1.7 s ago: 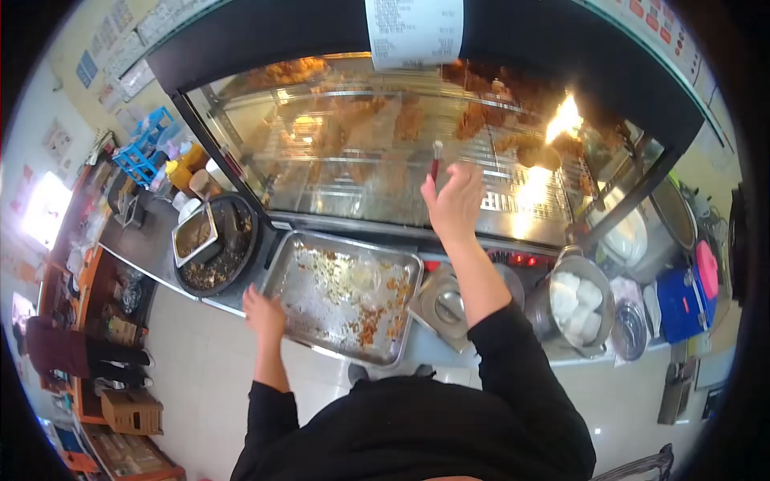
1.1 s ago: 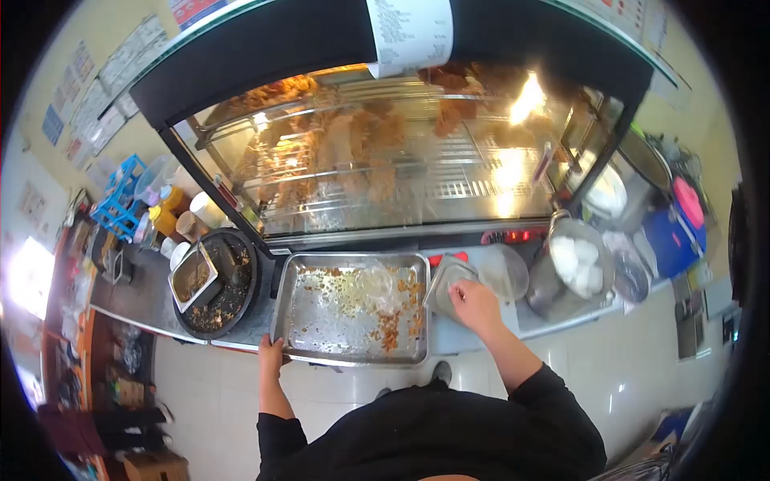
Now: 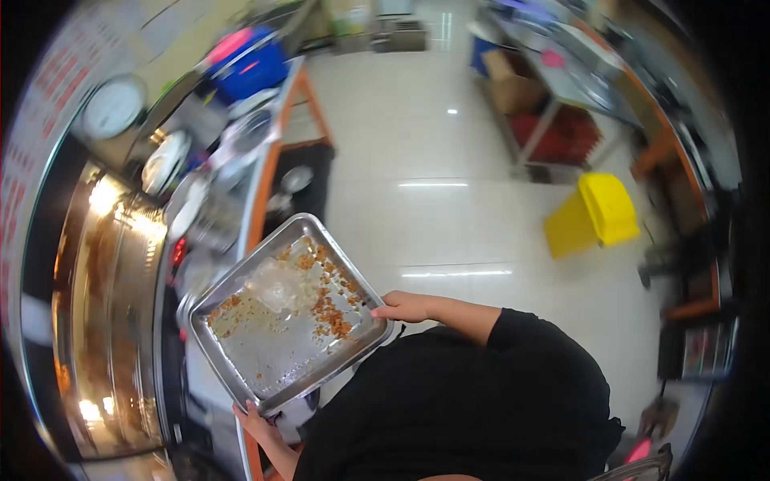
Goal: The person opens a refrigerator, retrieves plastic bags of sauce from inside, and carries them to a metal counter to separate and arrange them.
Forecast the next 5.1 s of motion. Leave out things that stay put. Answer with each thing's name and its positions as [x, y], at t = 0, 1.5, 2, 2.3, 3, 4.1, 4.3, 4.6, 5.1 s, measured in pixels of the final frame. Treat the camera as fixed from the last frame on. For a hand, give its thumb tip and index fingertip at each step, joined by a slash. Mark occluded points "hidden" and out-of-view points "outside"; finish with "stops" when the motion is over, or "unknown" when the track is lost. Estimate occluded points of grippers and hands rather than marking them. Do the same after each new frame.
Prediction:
rectangular metal tray with crumbs: [290, 313] [500, 87] [509, 79] hidden hidden hidden hidden hidden hidden
round steel pot lid: [250, 130] [250, 130] [250, 130] [250, 130] [164, 241] [104, 354] [119, 364] stops
left hand: [248, 401]/[236, 398] [394, 264]/[396, 287] [426, 301]/[440, 311] [408, 373]/[404, 370] [254, 443]/[254, 440] [134, 372]/[130, 374] [127, 404]/[124, 403] [128, 414]/[123, 414] outside/[165, 480]
right hand: [371, 312]/[380, 318] [512, 125]/[506, 132] [475, 143]/[470, 152] [341, 205]/[343, 213] [165, 236]/[159, 233] [104, 343]/[101, 349] [118, 358]/[117, 365] [85, 378]/[79, 382] [80, 376]/[73, 373]

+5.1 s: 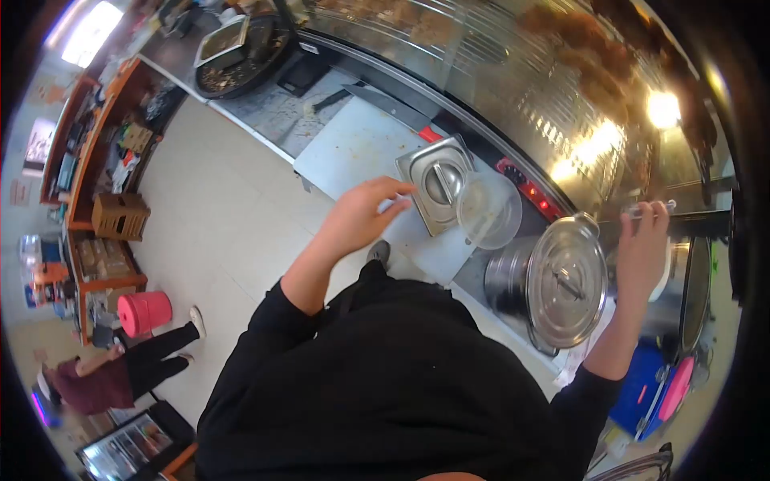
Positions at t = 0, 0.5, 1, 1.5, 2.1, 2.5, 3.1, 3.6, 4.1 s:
sliding glass warmer door with red handle: [385, 30] [385, 30] [385, 30] [385, 30] [385, 30] [385, 30] outside outside outside
square steel pan lid: [440, 184] [439, 179] [439, 172] [369, 146] [292, 90] [252, 71] [190, 85] stops
square steel sauce pan with ladle: [223, 41] [223, 41] [223, 41] [214, 43] [212, 54] [234, 85] [223, 81] [230, 72] [245, 50]
left hand: [407, 204]/[413, 190] [306, 118]/[312, 129] [202, 82]/[212, 86] [217, 50]/[216, 52] [196, 72]/[197, 65] [227, 93]/[231, 84] [206, 92]/[208, 87] [204, 76]/[210, 71] [213, 44]/[221, 40]
right hand: [631, 215]/[644, 203] [437, 184]/[438, 170] [427, 157]/[432, 151] [370, 139]/[383, 121] [313, 84]/[320, 62] [242, 60]/[247, 48] outside outside outside

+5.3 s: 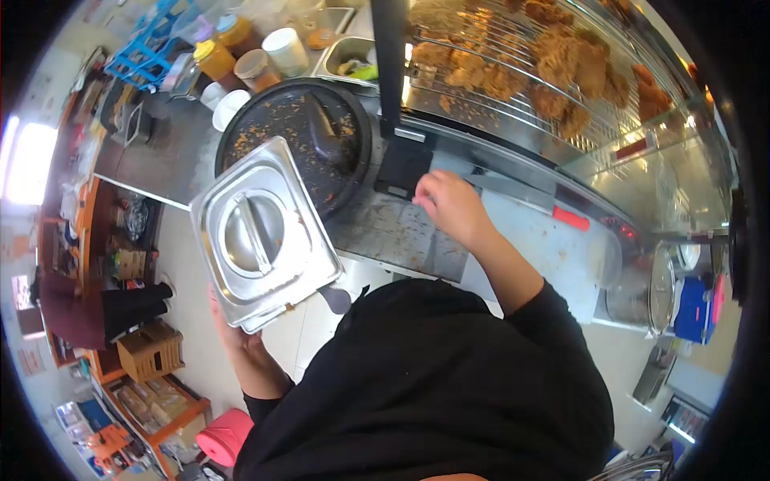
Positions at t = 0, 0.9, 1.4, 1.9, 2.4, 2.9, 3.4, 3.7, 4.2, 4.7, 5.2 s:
square steel sauce pan with ladle: [266, 244] [245, 270] [290, 255] [313, 249] [302, 264] [346, 253] [424, 247] [438, 229] stops
clear plastic glove: hidden hidden hidden hidden hidden [346, 19] [364, 145] [462, 186] [478, 197] [514, 219] [551, 233]
left hand: [224, 287]/[225, 268] [237, 305]/[231, 298] [277, 284]/[272, 272] [295, 278]/[292, 276] [287, 290]/[285, 287] [326, 276]/[324, 271] [395, 246]/[393, 242] [399, 228]/[405, 228] [448, 226]/[444, 218] [464, 216]/[472, 217] [527, 247]/[520, 246]
right hand: [425, 201]/[423, 197] [367, 58]/[372, 54] [346, 42]/[350, 41] [352, 65]/[364, 59] [347, 56]/[358, 49] [354, 22]/[366, 18] [366, 33]/[356, 33] [469, 105]/[469, 106] [509, 135]/[510, 133] [569, 169]/[567, 164] [529, 268]/[537, 261]

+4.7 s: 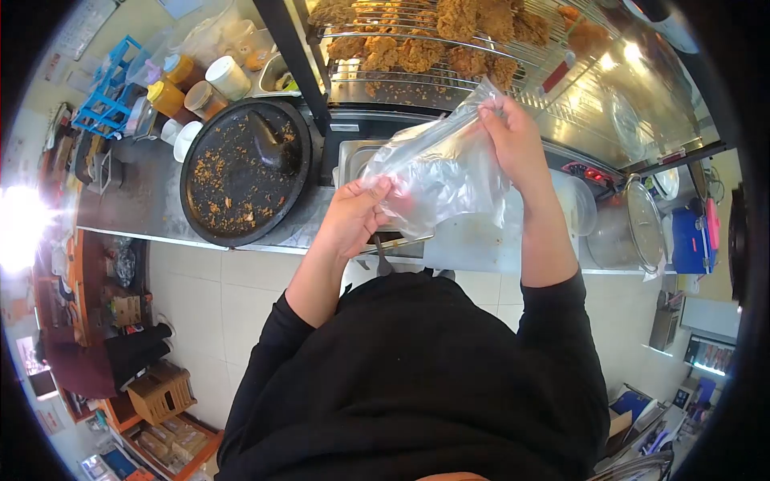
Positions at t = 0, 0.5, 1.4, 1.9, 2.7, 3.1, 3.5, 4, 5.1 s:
square steel sauce pan with ladle: [379, 207] [379, 207] [379, 207] [379, 207] [379, 207] [379, 207] [385, 205] [383, 205] [474, 110]
clear plastic glove: [439, 172] [482, 177] [487, 148] [508, 21] [412, 9] [520, 4] [502, 8] [466, 23] [590, 197]
left hand: [384, 180]/[396, 181] [460, 197]/[455, 199] [497, 243]/[492, 236] [437, 225]/[437, 195] [369, 216]/[365, 198] [321, 223]/[320, 215] [352, 233]/[359, 225] [360, 240]/[363, 229] [410, 101]/[425, 93]
right hand: [486, 110]/[485, 107] [464, 215]/[472, 207] [476, 180]/[462, 120] outside outside outside outside [449, 11]/[456, 7] [597, 171]/[588, 150]

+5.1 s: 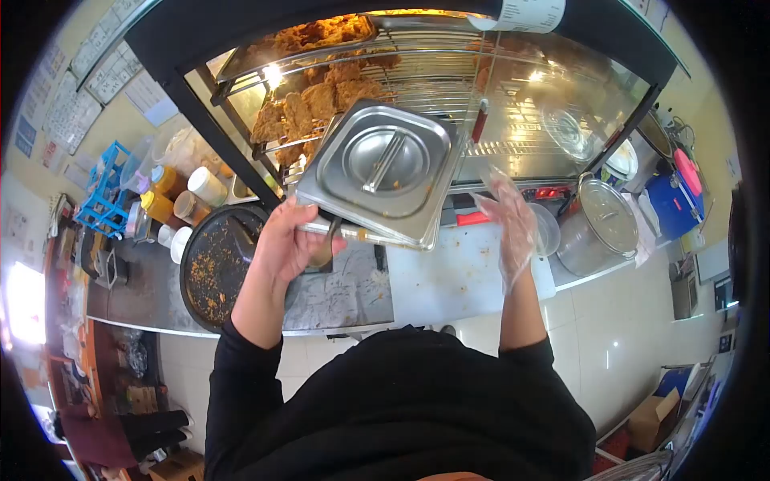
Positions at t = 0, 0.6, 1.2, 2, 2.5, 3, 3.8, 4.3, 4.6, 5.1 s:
sliding glass warmer door with red handle: [538, 114] [538, 114] [538, 114] [470, 109] [388, 105] [361, 107] stops
square steel sauce pan with ladle: [375, 190] [397, 121] [424, 88] [421, 82] stops
clear plastic glove: [511, 222] [542, 274] [516, 203] [412, 177] [398, 213] [466, 250] [529, 237] [506, 247] [398, 240] [363, 266]
left hand: [309, 205]/[327, 192] [337, 114]/[349, 118] [371, 75]/[391, 78] [372, 148]/[329, 124] [305, 146]/[256, 140] [256, 166]/[209, 181] [561, 269]/[572, 240] [512, 233]/[501, 209] [394, 236]/[361, 213] [344, 253]/[306, 239]
right hand: [508, 196]/[499, 180] [547, 242]/[540, 226] [491, 169]/[496, 149] [389, 155]/[394, 127] [387, 196]/[385, 163] [475, 224]/[460, 210] [557, 215]/[544, 207] [547, 265]/[534, 249] [558, 288]/[545, 281] [559, 324]/[547, 316]

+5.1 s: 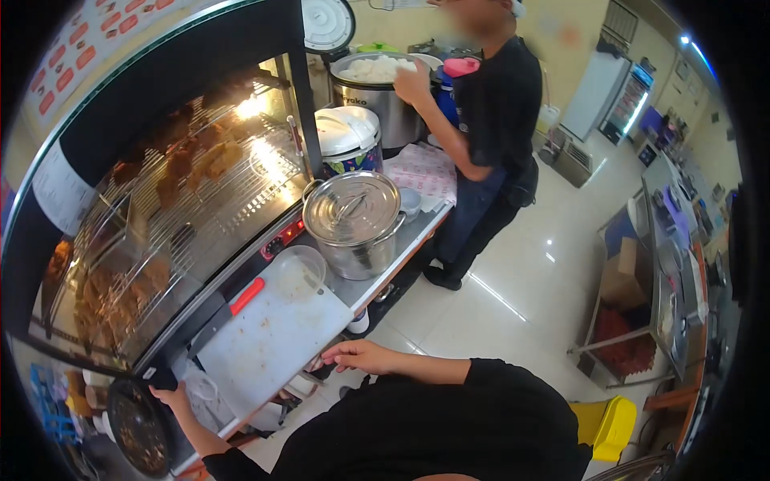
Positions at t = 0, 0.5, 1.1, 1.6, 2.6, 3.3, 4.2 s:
left hand: [177, 384]/[149, 387] [301, 459]/[289, 456] outside outside unknown
right hand: [335, 358]/[323, 355] [409, 364]/[396, 367] unknown

